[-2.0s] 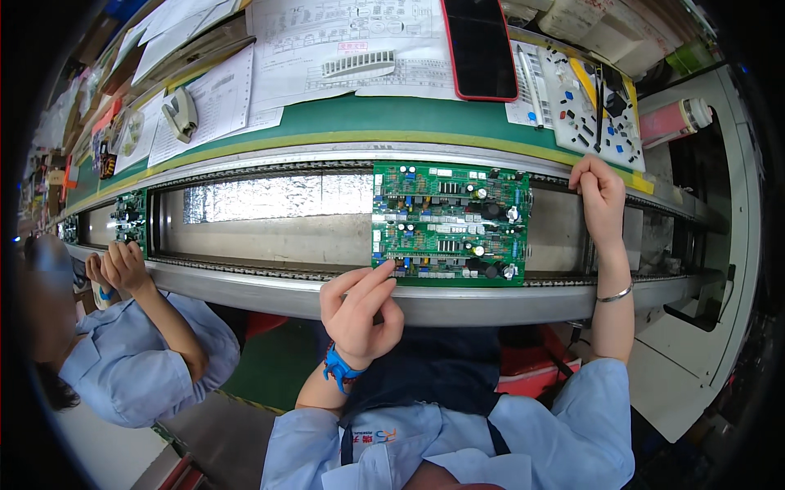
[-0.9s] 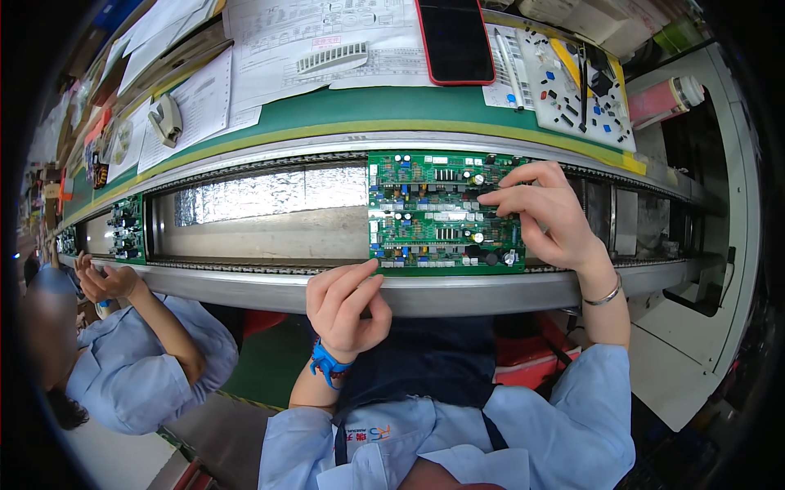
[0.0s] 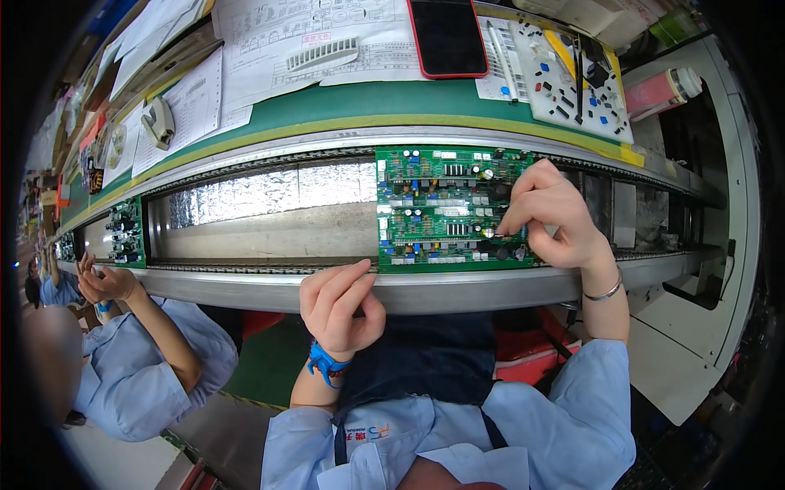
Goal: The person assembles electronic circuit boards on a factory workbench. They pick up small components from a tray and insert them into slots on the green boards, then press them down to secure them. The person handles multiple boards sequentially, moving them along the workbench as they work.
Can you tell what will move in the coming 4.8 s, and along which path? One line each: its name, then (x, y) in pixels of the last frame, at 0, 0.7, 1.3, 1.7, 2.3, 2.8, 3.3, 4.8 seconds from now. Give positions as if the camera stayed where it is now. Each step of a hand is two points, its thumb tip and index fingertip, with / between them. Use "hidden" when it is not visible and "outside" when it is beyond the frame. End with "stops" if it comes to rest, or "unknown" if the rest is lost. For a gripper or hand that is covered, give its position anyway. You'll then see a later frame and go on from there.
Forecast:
right hand: (535, 231)/(518, 231) (541, 220)/(537, 226) (571, 184)/(563, 188) (573, 180)/(566, 185) (580, 177)/(572, 184) (581, 177)/(575, 184) (581, 189)/(609, 146) (539, 180)/(544, 173)

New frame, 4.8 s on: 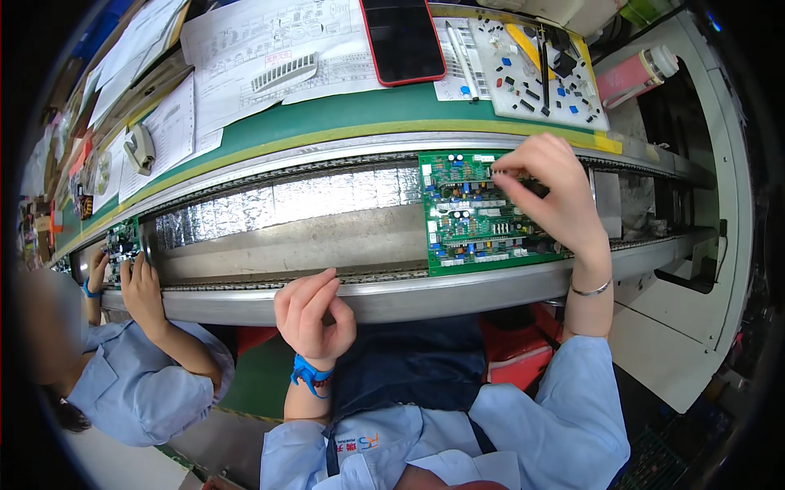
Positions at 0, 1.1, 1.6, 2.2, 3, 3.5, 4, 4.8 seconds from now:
left hand: (327, 295)/(334, 279) (345, 267)/(334, 240) (333, 267)/(329, 252) stops
right hand: (505, 177)/(510, 169) (292, 354)/(263, 353) (305, 354)/(294, 353) (306, 355)/(302, 354) stops

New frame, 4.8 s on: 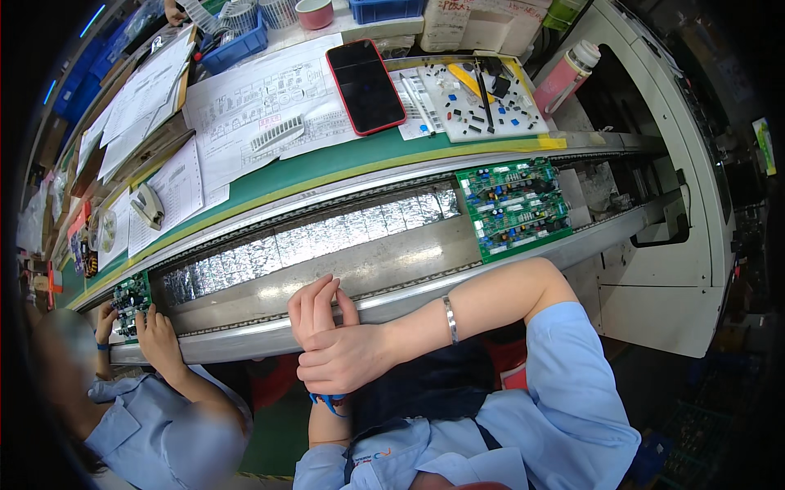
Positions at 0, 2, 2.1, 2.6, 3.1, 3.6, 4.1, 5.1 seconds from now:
left hand: (338, 294)/(336, 281) (338, 292)/(333, 278) (328, 296)/(324, 281) (315, 300)/(307, 285) (312, 301)/(304, 287) (319, 299)/(310, 285) (321, 298)/(311, 283) (339, 294)/(330, 279)
right hand: (328, 374)/(324, 372) (328, 368)/(322, 367) (320, 368)/(312, 364) (318, 304)/(307, 293) (315, 291)/(315, 288) (326, 295)/(313, 286) (331, 299)/(317, 289) (322, 370)/(316, 367)

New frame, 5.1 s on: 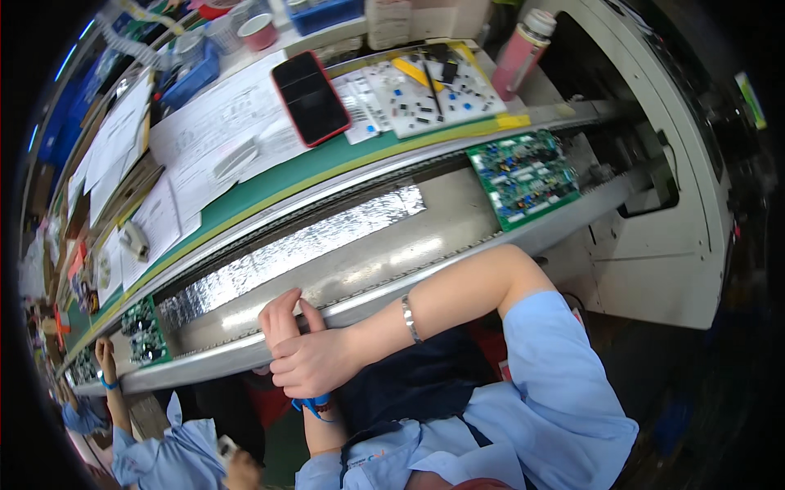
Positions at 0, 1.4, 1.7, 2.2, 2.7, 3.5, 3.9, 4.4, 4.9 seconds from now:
green circuit board: (525, 178) (525, 178) (525, 178) (525, 178) (525, 178) (566, 167) (572, 163) (587, 150) (621, 141)
left hand: (309, 304)/(298, 291) (317, 296)/(312, 289) (316, 295)/(309, 289) (319, 296)/(313, 288) (319, 298)/(314, 290) (309, 301)/(308, 292) (309, 302)/(309, 294) (317, 307)/(315, 295) (329, 301)/(324, 290)
right hand: (302, 377)/(296, 375) (325, 349)/(299, 355) (382, 274)/(362, 278) (393, 240)/(378, 239) (478, 215)/(485, 191) (503, 196)/(517, 186) (519, 189)/(532, 177) (553, 171)/(563, 161) (596, 156)/(606, 144)

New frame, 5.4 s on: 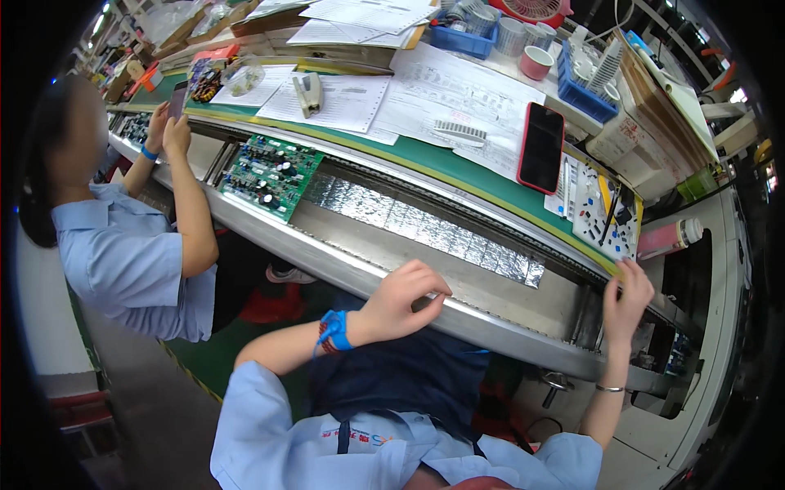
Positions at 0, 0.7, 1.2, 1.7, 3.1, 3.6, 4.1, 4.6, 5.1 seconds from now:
green circuit board: (270, 175) (288, 172) (328, 193) (396, 227) stops
left hand: (436, 298)/(443, 292) (252, 132)/(243, 141) (275, 140)/(275, 161) (322, 187)/(319, 172) (401, 311)/(413, 296) (415, 307)/(426, 291) (422, 304)/(433, 291) (417, 304)/(432, 292) (374, 293)/(382, 284)
right hand: (617, 281)/(621, 265) (493, 286)/(484, 273) (506, 255)/(504, 241) (472, 200)/(477, 194) (463, 275)/(466, 263) (452, 282)/(453, 271) (493, 246)/(493, 235) (494, 243)/(491, 239) (504, 235)/(502, 232)

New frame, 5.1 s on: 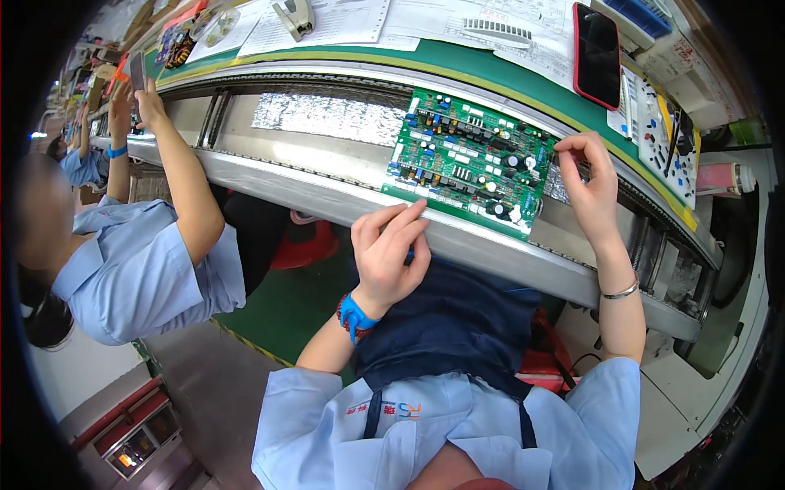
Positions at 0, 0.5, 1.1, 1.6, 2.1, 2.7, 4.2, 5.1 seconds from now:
left hand: (414, 233)/(423, 221) (409, 226)/(415, 212) (460, 251)/(472, 237) (490, 251)/(500, 233) (480, 252)/(496, 236) (488, 258)/(503, 242) (420, 225)/(433, 200) (486, 255)/(502, 209)
right hand: (563, 154)/(561, 150) (568, 153)/(566, 148) (576, 154)/(573, 148) (609, 160)/(607, 155) (600, 175)/(598, 168) (550, 229)/(541, 214) (579, 183)/(569, 176) (571, 180)/(561, 173)

